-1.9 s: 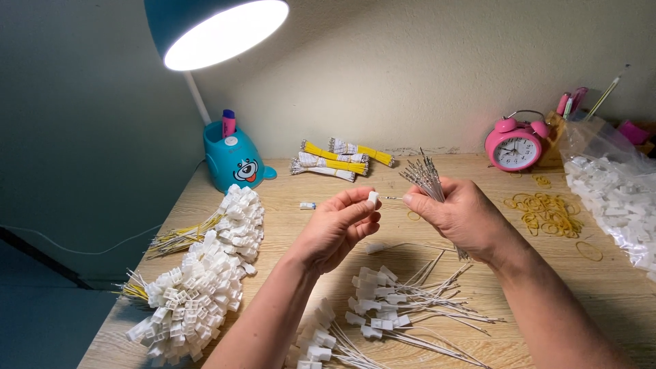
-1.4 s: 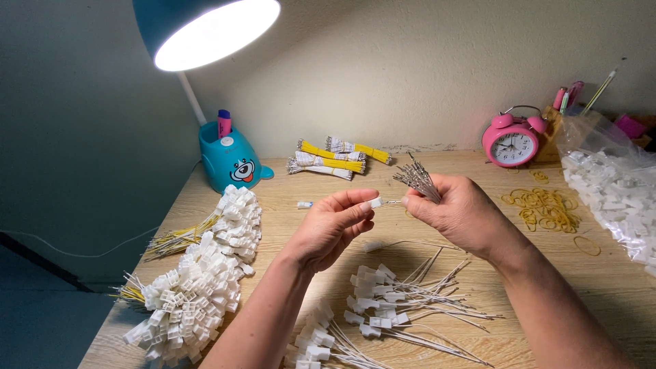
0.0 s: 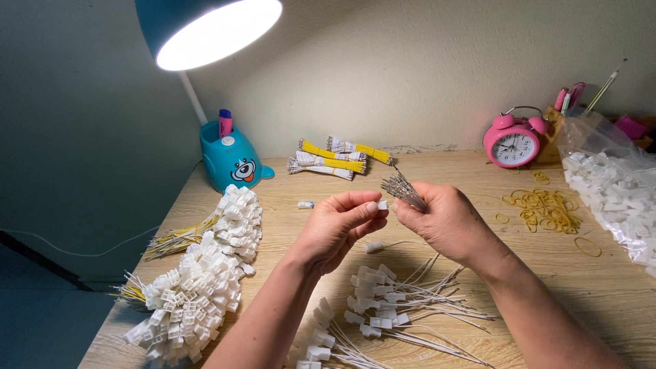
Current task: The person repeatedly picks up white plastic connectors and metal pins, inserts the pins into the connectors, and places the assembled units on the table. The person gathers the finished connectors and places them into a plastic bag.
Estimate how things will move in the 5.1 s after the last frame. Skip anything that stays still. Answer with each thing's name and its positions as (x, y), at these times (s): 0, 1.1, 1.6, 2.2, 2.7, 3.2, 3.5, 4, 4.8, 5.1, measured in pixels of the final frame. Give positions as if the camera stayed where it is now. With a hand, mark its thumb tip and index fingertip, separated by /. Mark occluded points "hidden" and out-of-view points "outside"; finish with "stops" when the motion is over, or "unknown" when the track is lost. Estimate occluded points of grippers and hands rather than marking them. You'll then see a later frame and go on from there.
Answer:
bundle of white wires with metal pins: (415, 201) (500, 156) (445, 198) (431, 204) (428, 205) (428, 206) (427, 206) (437, 199) stops
white plastic connector: (381, 205) (381, 278) hidden hidden hidden hidden hidden hidden hidden hidden
white plastic connector: hidden (353, 224) (354, 224) (371, 196) (370, 194) (368, 193) (366, 195) (373, 196) (384, 204) (387, 205)
left hand: (376, 205)/(379, 196) (377, 276)/(375, 268) (357, 234)/(348, 221) (373, 200)/(378, 197) (378, 197)/(373, 189) (379, 196)/(369, 187) (377, 196)/(367, 189) (382, 200)/(377, 190) (384, 207)/(385, 193) (381, 206)/(384, 194)
right hand: (396, 209)/(407, 220) (478, 135)/(474, 169) (412, 186)/(422, 200) (400, 202)/(414, 212) (394, 206)/(412, 219) (395, 203)/(412, 215) (390, 204)/(405, 215) (403, 199)/(413, 203) (410, 210)/(414, 208) (412, 210)/(416, 212)

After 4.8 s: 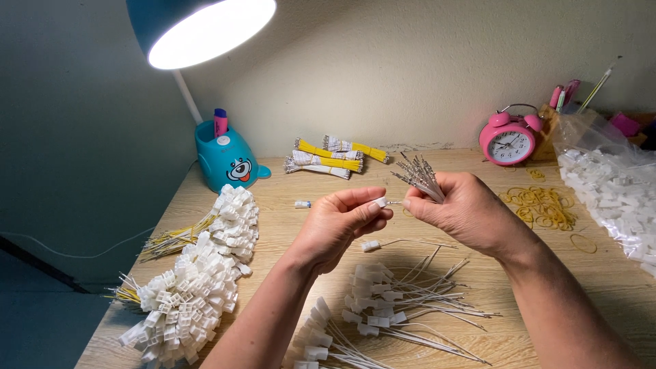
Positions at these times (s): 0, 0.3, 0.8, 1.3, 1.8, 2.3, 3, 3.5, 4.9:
bundle of white wires with metal pins: (434, 193) (432, 192) (432, 191) (424, 193) (416, 197) (506, 147) (448, 182) (431, 195) (422, 192)
white plastic connector: (380, 202) (383, 203) (381, 204) (385, 206) (384, 207) (380, 276) hidden hidden hidden
left hand: (380, 205)/(382, 191) (378, 204)/(380, 193) (375, 205)/(378, 193) (379, 206)/(385, 197) (377, 207)/(382, 198) (371, 277)/(375, 272) (365, 219)/(359, 207) (364, 213)/(359, 208) (368, 190)/(371, 195)
right hand: (406, 208)/(410, 205) (408, 207)/(412, 209) (411, 208)/(414, 210) (407, 211)/(408, 214) (398, 210)/(403, 218) (497, 123)/(476, 139) (422, 171)/(427, 183) (404, 194)/(411, 200) (397, 184)/(404, 211)

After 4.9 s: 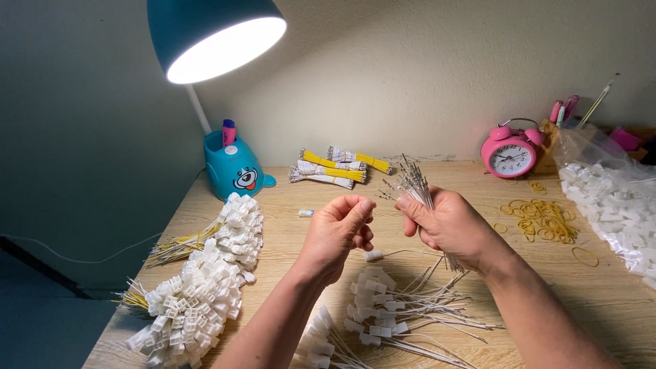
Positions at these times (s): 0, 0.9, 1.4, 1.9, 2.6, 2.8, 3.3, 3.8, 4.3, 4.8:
bundle of white wires with metal pins: (423, 203) (424, 203) (427, 200) (431, 199) (419, 209) (416, 208) (418, 205) (482, 185) (415, 219) (419, 214)
white plastic connector: hidden hidden (368, 211) (374, 210) (381, 217) (381, 216) (382, 216) (378, 235) (375, 254) (375, 254)
left hand: (370, 200)/(373, 204) (368, 201)/(372, 209) (363, 203)/(374, 201) (367, 207)/(375, 203) (377, 212)/(382, 207) (377, 211)/(382, 206) (378, 210)/(383, 205) (393, 282)/(392, 277) (383, 211)/(382, 209) (377, 210)/(376, 218)
right hand: (399, 195)/(406, 221) (391, 210)/(398, 207) (400, 208)/(407, 211) (409, 215)/(414, 213) (400, 221)/(406, 228) (395, 220)/(404, 226) (396, 214)/(403, 221) (465, 165)/(452, 183) (392, 214)/(402, 228) (389, 217)/(398, 221)

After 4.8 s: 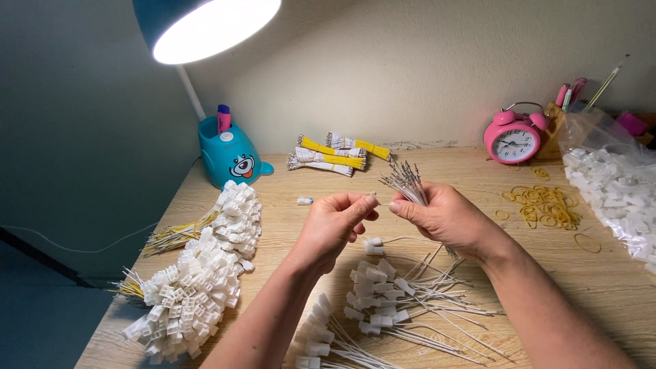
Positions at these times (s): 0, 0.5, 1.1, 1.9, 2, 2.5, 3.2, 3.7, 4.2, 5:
bundle of white wires with metal pins: (419, 201) (424, 192) (418, 188) (414, 190) (413, 190) (415, 192) (413, 193) (412, 194) (407, 196) (451, 175)
white plastic connector: (355, 206) (354, 205) (360, 199) (363, 194) (363, 193) (371, 195) (371, 199) (374, 201) (378, 204) (387, 250)
left hand: (376, 196)/(376, 205) (360, 210)/(353, 198) (363, 205)/(358, 195) (358, 196)/(360, 184) (358, 196)/(360, 183) (366, 198)/(367, 185) (366, 198)/(368, 186) (367, 199)/(370, 189) (372, 202)/(373, 193) (391, 253)/(391, 243)
right hand: (389, 203)/(398, 208) (401, 190)/(408, 199) (397, 193)/(405, 205) (394, 201)/(405, 211) (394, 202)/(405, 211) (398, 203)/(404, 210) (397, 206)/(404, 217) (396, 208)/(404, 218) (396, 208)/(405, 219) (433, 163)/(429, 181)

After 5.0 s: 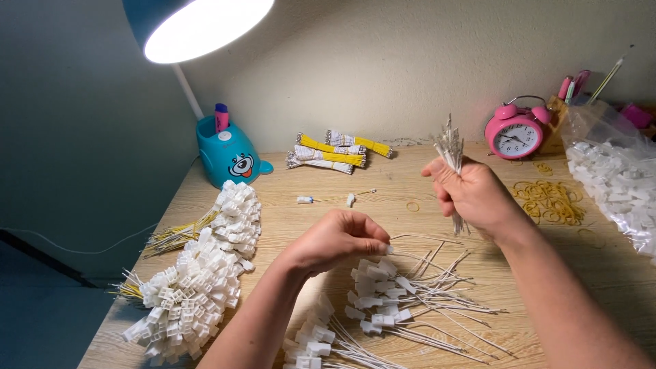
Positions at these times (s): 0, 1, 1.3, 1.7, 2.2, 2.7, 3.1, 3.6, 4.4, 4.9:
bundle of white wires with metal pins: (453, 172) (421, 177) (412, 184) (412, 191) (411, 189) (417, 192) (426, 194) (432, 187) (428, 184) (425, 185)
white plastic connector: (351, 200) (353, 199) (356, 196) (361, 182) hidden hidden hidden (371, 189) stops
left hand: (393, 252)/(393, 242) (355, 206)/(349, 198) (354, 202)/(354, 190) (369, 188)/(365, 174) (367, 180)/(372, 180) (370, 185)/(376, 188) (375, 188)/(379, 193) (368, 188)/(370, 176) stops
right hand: (435, 160)/(431, 178) (407, 169)/(400, 173) (398, 178)/(392, 182) (393, 180)/(397, 199) (394, 190)/(402, 205) (393, 196)/(400, 198) (394, 189)/(398, 190) (399, 189)/(405, 190) (396, 193)/(401, 188) (396, 196)/(403, 192)

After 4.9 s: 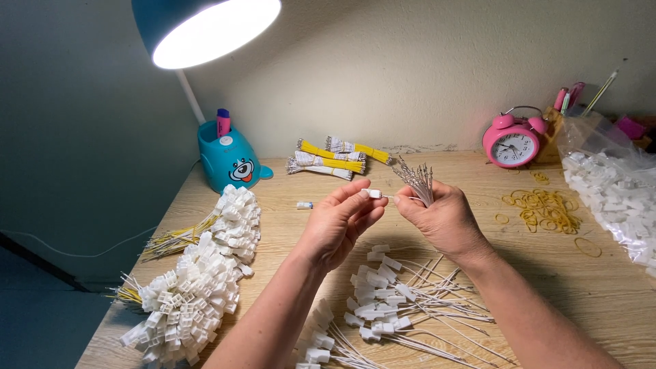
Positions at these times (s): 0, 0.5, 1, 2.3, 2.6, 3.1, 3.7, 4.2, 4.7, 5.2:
bundle of white wires with metal pins: (423, 192) (416, 195) (412, 195) (447, 183) (449, 184) (444, 188) (453, 185) (483, 189) (521, 204) (458, 298)
white plastic connector: (372, 194) (376, 197) (378, 199) (377, 272) hidden hidden hidden hidden hidden hidden
pile of white wires with connectors: (399, 297) (399, 297) (399, 297) (399, 297) (399, 297) (399, 297) (399, 297) (407, 311) (401, 323) (392, 323)
left hand: (367, 193)/(368, 183) (372, 196)/(372, 186) (374, 198)/(374, 191) (376, 286)/(376, 269) (394, 260)/(395, 241) (398, 270)/(403, 269) (400, 260)/(408, 257) (419, 309)/(411, 293) (399, 313)/(403, 293) (362, 279)/(358, 251)
right hand: (395, 203)/(402, 198) (392, 206)/(398, 203) (389, 204)/(395, 203) (433, 174)/(423, 180) (436, 175)/(426, 180) (431, 181)/(422, 184) (440, 178)/(431, 182) (471, 177)/(458, 180) (504, 192)/(487, 194) (435, 337)/(432, 289)

